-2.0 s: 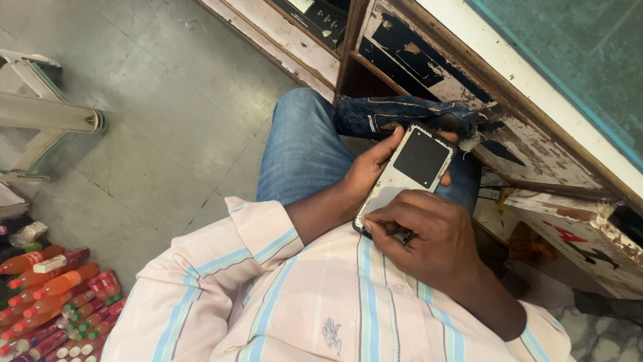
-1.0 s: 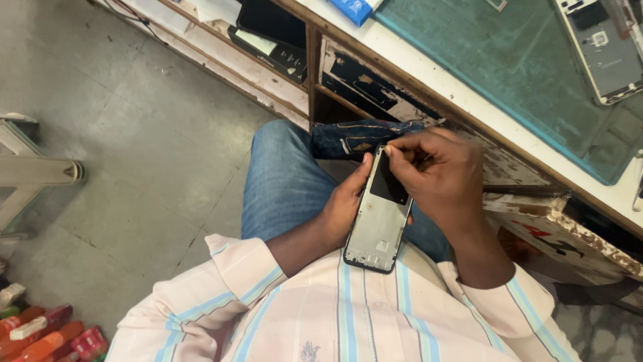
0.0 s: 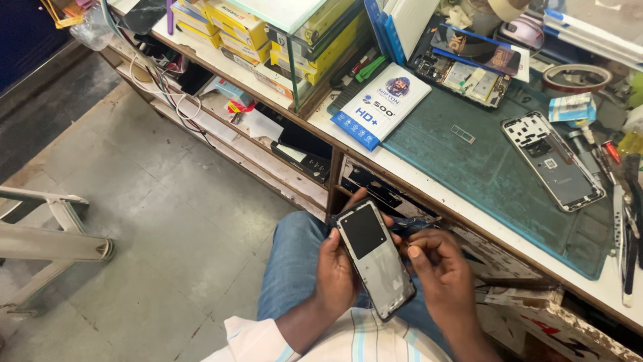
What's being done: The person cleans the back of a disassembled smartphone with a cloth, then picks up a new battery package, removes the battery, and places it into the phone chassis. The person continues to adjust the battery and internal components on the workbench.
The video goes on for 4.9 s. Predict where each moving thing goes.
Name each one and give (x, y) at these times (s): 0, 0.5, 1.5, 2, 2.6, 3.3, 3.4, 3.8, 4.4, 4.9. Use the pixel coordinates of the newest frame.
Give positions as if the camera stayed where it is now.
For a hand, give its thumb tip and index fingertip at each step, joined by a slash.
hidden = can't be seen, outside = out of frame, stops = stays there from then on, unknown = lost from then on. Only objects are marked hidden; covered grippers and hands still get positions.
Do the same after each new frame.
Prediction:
silver phone chassis with black patch: (376, 258) (396, 280) (364, 296) (363, 296) (364, 295) (363, 295) (363, 295) (363, 292) (378, 283) (387, 281)
left hand: (334, 226)/(361, 191) (306, 238)/(379, 212) (376, 327)/(392, 301) (376, 329)/(396, 300) (378, 327)/(398, 299) (377, 327)/(396, 305) (377, 327)/(396, 304) (379, 321)/(393, 290) (374, 310)/(386, 256) (376, 310)/(384, 250)
right hand: (411, 248)/(410, 247) (430, 257)/(429, 249) (364, 291)/(367, 280) (363, 289)/(367, 280) (367, 283)/(370, 277) (363, 289)/(369, 283) (362, 288)/(368, 281) (366, 275)/(379, 276) (388, 269)/(398, 274) (425, 260)/(432, 266)

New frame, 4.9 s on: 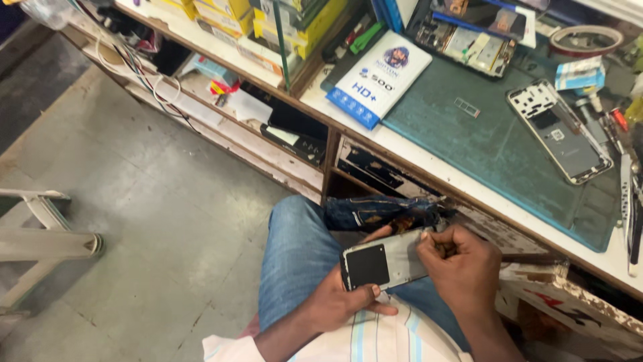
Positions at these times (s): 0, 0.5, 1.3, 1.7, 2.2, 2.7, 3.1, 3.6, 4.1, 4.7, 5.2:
silver phone chassis with black patch: (387, 261) (387, 260) (378, 252) (384, 242) (388, 242) (381, 251) (401, 271) (375, 280) (381, 296) stops
left hand: (377, 292)/(382, 230) (381, 290)/(379, 228) (372, 288)/(378, 240) (371, 287)/(376, 276) (371, 288)/(380, 278) (373, 285)/(384, 266) (338, 316)/(386, 251) (325, 224)/(395, 240) (337, 246)/(381, 250) (340, 248)/(379, 251) (346, 259)/(373, 253)
right hand: (425, 237)/(433, 243) (435, 231)/(443, 235) (389, 240)/(397, 243) (348, 264)/(359, 261) (346, 264)/(357, 263) (425, 213)/(430, 222) (424, 212)/(430, 212) (377, 226)/(384, 219) (365, 245)/(372, 237) (363, 247)/(372, 239) (365, 245)/(377, 243)

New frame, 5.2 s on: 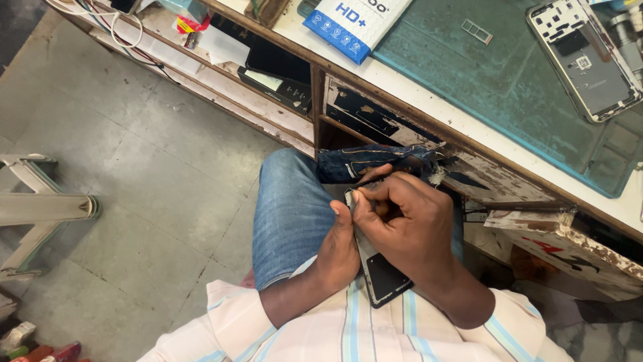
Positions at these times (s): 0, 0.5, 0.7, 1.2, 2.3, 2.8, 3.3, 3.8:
silver phone chassis with black patch: (377, 251) (379, 242) (377, 240) (378, 240) (380, 244) (382, 250) (368, 242) (379, 233)
left hand: (338, 211)/(369, 202) (346, 216)/(365, 203) (347, 216)/(359, 200) (332, 211)/(370, 174) (342, 204)/(374, 208) (344, 202)/(383, 213) (309, 183)/(384, 164) (342, 154)/(425, 151)
right hand: (356, 197)/(369, 194) (380, 183)/(394, 192) (388, 178)/(399, 187) (392, 184)/(407, 199) (402, 176)/(407, 176) (373, 188)/(381, 180) (407, 183)/(418, 180) (527, 150)/(514, 141)

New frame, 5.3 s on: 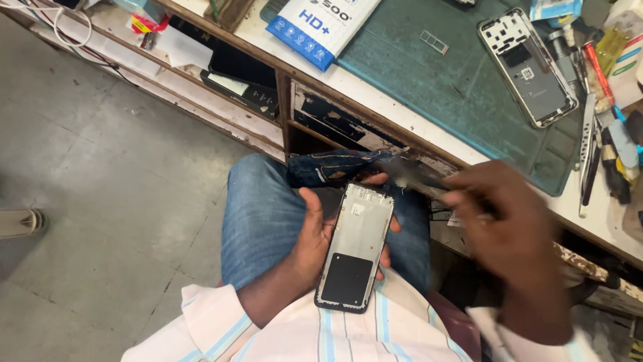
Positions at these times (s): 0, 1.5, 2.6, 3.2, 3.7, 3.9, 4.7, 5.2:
silver phone chassis with black patch: (355, 248) (369, 252) (368, 252) (375, 253) (378, 249) (377, 249) (374, 232) (353, 215)
black cleaning brush: (427, 182) hidden (435, 204) (479, 192) (442, 273) (420, 287) (413, 298) (429, 271)
left hand: (296, 190)/(378, 177) (314, 186)/(402, 195) (386, 236)/(392, 176) (388, 238)/(403, 180) (387, 237)/(409, 189) (388, 226)/(408, 187) (377, 206)/(397, 168) (346, 181)/(356, 146)
right hand: (458, 195)/(465, 183) (391, 270)/(396, 272) (467, 222)/(472, 214) (506, 216)/(514, 202) (455, 266)/(468, 267) (442, 288)/(454, 286) (443, 299)/(444, 290) (447, 281)/(450, 272)

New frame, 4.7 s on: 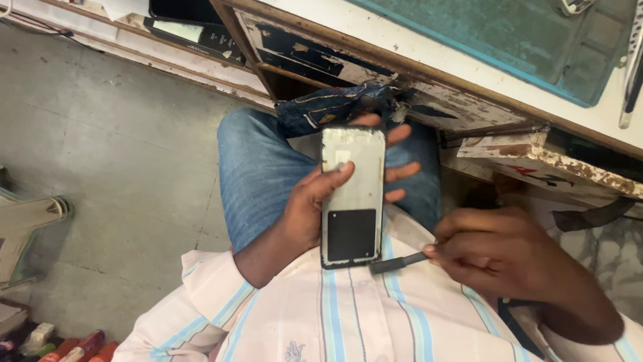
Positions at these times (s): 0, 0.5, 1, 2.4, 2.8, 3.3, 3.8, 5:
silver phone chassis with black patch: (353, 197) (326, 181) (338, 186) (335, 196) (352, 214) (346, 208) (328, 201) (361, 225)
black cleaning brush: (410, 259) (427, 229) (373, 233) (334, 235) (383, 115) (445, 147) hidden hidden
left hand: (349, 167)/(375, 116) (308, 144)/(321, 97) (316, 143)/(339, 105) (258, 151)/(351, 121) (302, 162)/(390, 140) (343, 197)/(366, 113) (318, 181)/(339, 102) (305, 127)/(416, 143)
right hand: (444, 257)/(444, 248) (446, 238)/(450, 228) (401, 243)/(407, 238) (354, 236)/(365, 231) (406, 137)/(415, 141) (477, 165)/(480, 165) (598, 104)/(606, 105) (421, 180)/(408, 158)

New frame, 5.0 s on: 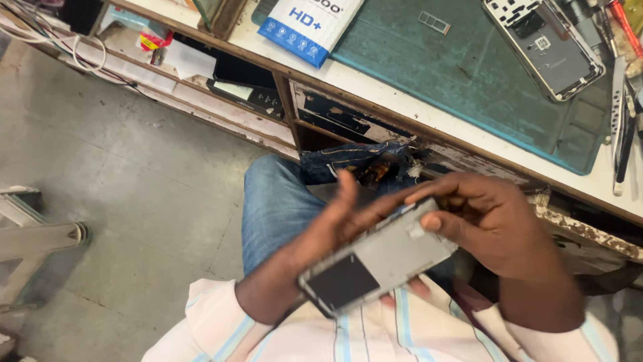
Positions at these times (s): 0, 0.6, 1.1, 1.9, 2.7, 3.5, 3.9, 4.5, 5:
silver phone chassis with black patch: (378, 257) (352, 210) (350, 209) (351, 216) (367, 218) (363, 214) (356, 209) (350, 208) (343, 214)
left hand: (338, 170)/(427, 190) (319, 210)/(328, 159) (316, 206)/(328, 159) (331, 224)/(335, 172) (347, 238)/(355, 187) (333, 224)/(341, 177) (330, 215)/(334, 167) (363, 252)/(335, 157) (354, 245)/(332, 159)
right hand: (431, 222)/(419, 203) (416, 205)/(404, 194) (417, 212)/(402, 195) (416, 202)/(403, 186) (414, 188)/(411, 185) (430, 197)/(433, 200) (413, 207)/(406, 177) (412, 206)/(392, 193) (409, 199)/(389, 193)

